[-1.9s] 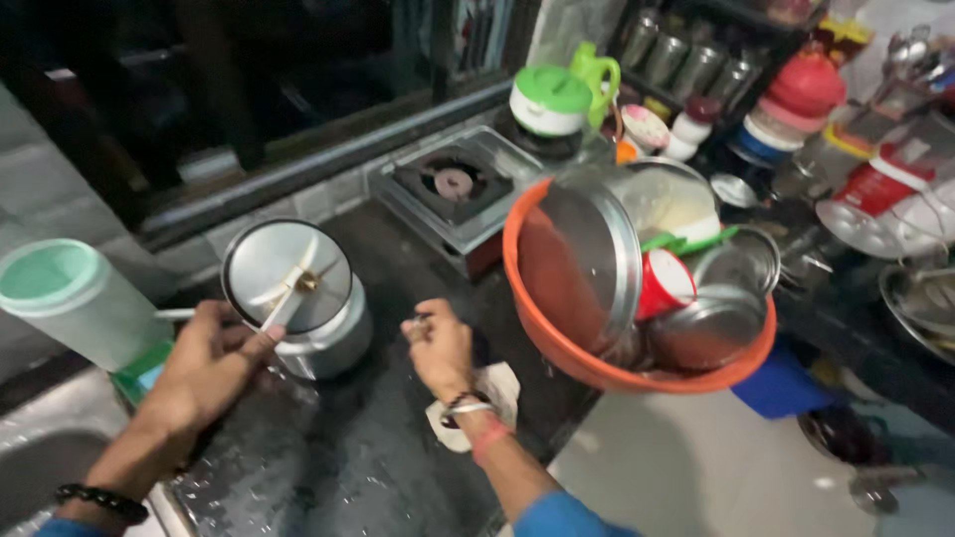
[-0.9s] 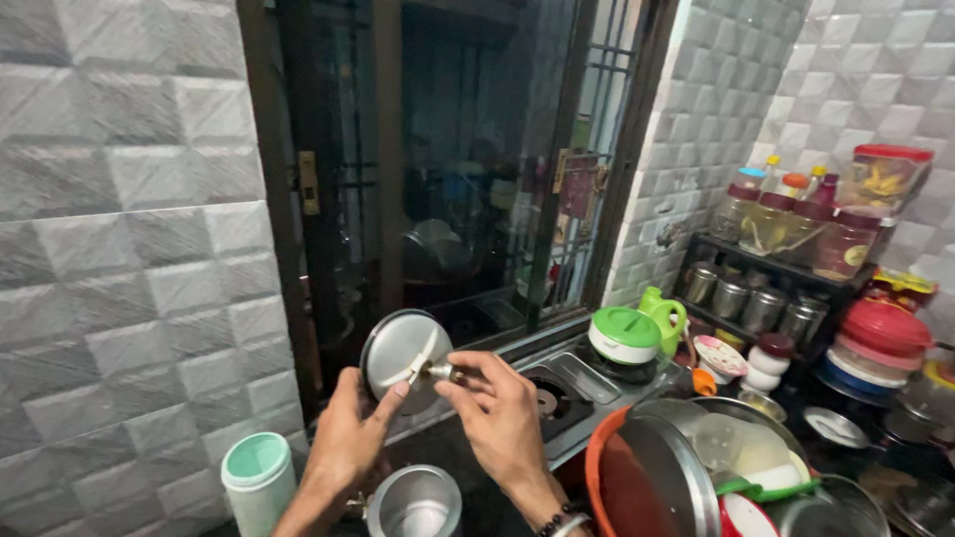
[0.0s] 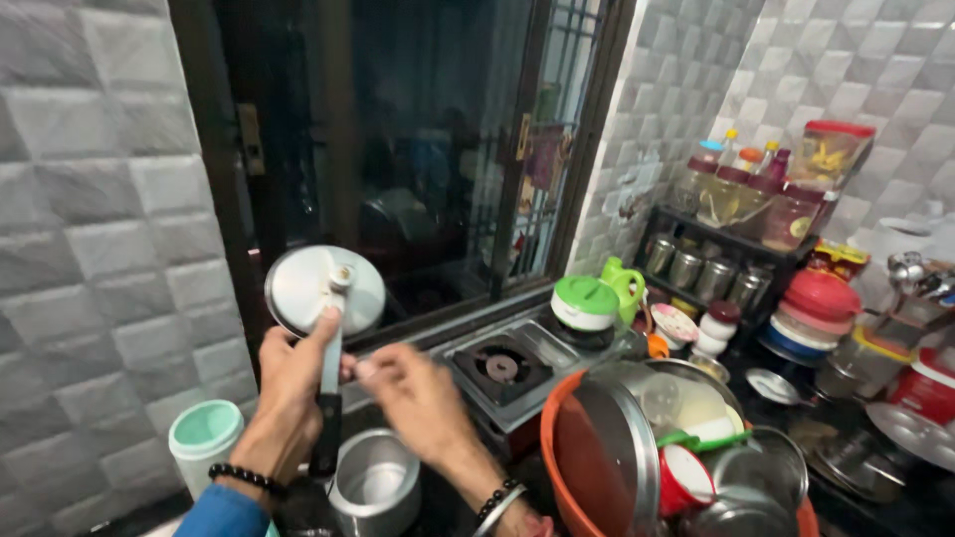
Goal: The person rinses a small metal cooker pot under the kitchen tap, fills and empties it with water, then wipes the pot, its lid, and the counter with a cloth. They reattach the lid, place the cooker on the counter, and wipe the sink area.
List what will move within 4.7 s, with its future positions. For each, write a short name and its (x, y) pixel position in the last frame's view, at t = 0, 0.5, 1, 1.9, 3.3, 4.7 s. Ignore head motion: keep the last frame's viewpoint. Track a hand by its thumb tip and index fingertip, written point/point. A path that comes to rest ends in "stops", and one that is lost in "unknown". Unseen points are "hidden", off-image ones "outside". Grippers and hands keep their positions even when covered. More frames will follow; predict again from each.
metal pressure cooker lid with handle: (324, 292) (399, 363) (394, 439) (360, 466) (379, 466) (383, 459)
small metal cooker whistle weight: (342, 277) (430, 349) (420, 417) (379, 446) (382, 449) (389, 442)
left hand: (333, 310)/(319, 325) (357, 409)/(349, 418) (289, 502)/(294, 469) (347, 527)/(324, 520) outside (364, 503)/(361, 450)
right hand: (363, 375)/(371, 365) (403, 432)/(402, 444) (433, 506)/(432, 513) (393, 502)/(386, 532) (379, 529)/(387, 514) outside

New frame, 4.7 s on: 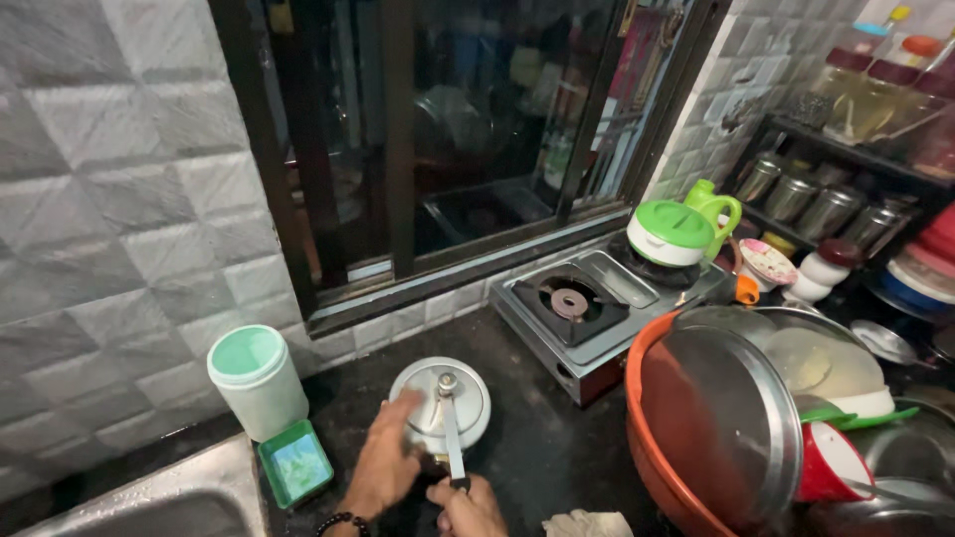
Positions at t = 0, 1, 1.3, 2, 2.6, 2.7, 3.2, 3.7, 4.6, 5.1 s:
metal pressure cooker lid with handle: (440, 401) (437, 395) (435, 394) (431, 383) (451, 360) (448, 349) (442, 329) (446, 337) stops
small metal pressure cooker pot: (439, 424) (431, 429) (430, 428) (425, 415) (448, 390) (445, 377) (441, 355) stops
small metal cooker whistle weight: (446, 383) (445, 377) (443, 376) (439, 364) (454, 343) (453, 331) (445, 311) (450, 321) stops
green soap dish with blue soap: (295, 462) (295, 462) (295, 462) (295, 462) (295, 462) (295, 462) (295, 462) (295, 462) (211, 481) (55, 514)
left hand: (422, 449)/(419, 393) outside outside/(432, 533) outside/(424, 518) (414, 436)/(402, 405) (419, 428)/(408, 394) (427, 389)/(410, 358) (393, 395)/(364, 365) (161, 524)/(146, 510) outside
right hand: (434, 490)/(438, 498) (425, 465)/(438, 502) (422, 470)/(431, 500) (419, 461)/(431, 495) (471, 434)/(475, 439) (471, 424)/(474, 428) (467, 384)/(472, 394) (472, 373)/(489, 362) (206, 531)/(246, 449) (126, 531)/(96, 475)

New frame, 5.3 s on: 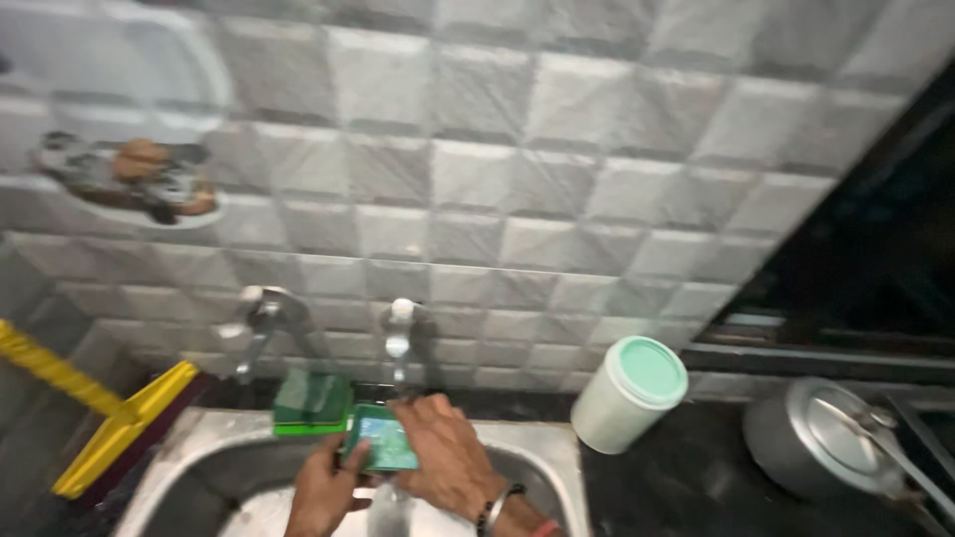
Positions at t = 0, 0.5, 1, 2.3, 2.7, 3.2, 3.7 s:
green soap dish with blue soap: (382, 439) (189, 408) (182, 406) (161, 433) hidden hidden hidden
green tray with dark scrub pad: (312, 403) (292, 400) (260, 404) (241, 413) hidden hidden hidden
left hand: (366, 442)/(357, 437) (157, 433)/(162, 435) (187, 434)/(201, 436) (361, 429)/(368, 429) (624, 503)/(618, 506) outside outside/(890, 507)
right hand: (402, 480)/(393, 402) (291, 426)/(323, 386) (277, 418)/(310, 389) (397, 500)/(396, 447) outside outside outside

